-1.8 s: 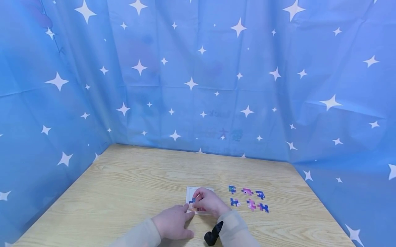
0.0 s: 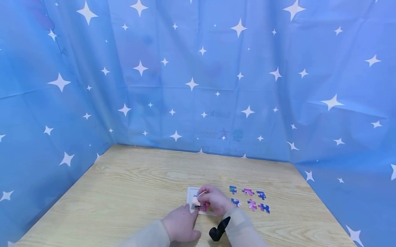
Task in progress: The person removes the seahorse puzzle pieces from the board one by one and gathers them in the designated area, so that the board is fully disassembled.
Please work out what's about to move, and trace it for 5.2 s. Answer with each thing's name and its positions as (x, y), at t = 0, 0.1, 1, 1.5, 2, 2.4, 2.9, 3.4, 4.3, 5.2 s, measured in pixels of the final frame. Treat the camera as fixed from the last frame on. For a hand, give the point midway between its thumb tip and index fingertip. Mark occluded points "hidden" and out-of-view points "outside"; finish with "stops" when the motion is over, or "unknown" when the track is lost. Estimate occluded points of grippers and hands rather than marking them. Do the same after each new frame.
blue and peach puzzle piece: (196, 200) (198, 200) (233, 212) (237, 217) stops
right hand: (202, 196) (205, 196) (238, 208) (243, 215) (244, 215) (233, 205) (208, 201) (204, 207) stops

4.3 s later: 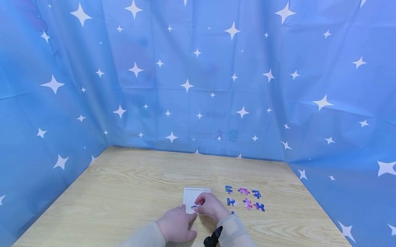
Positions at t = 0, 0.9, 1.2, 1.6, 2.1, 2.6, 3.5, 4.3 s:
pink puzzle piece with blue tab: (197, 207) (196, 207) (196, 206) (196, 205) (197, 204) (208, 203) (244, 213) (251, 220)
right hand: (200, 208) (202, 207) (202, 206) (202, 205) (204, 203) (216, 201) (252, 212) (259, 219)

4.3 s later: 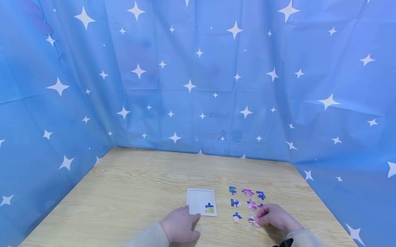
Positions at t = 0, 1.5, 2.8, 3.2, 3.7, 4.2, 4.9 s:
blue and yellow puzzle piece: (210, 208) (209, 209) (209, 207) (209, 208) (209, 207) (212, 206) (239, 212)
right hand: (263, 221) (214, 203) (212, 207) (213, 206) (213, 205) (218, 202) (245, 207)

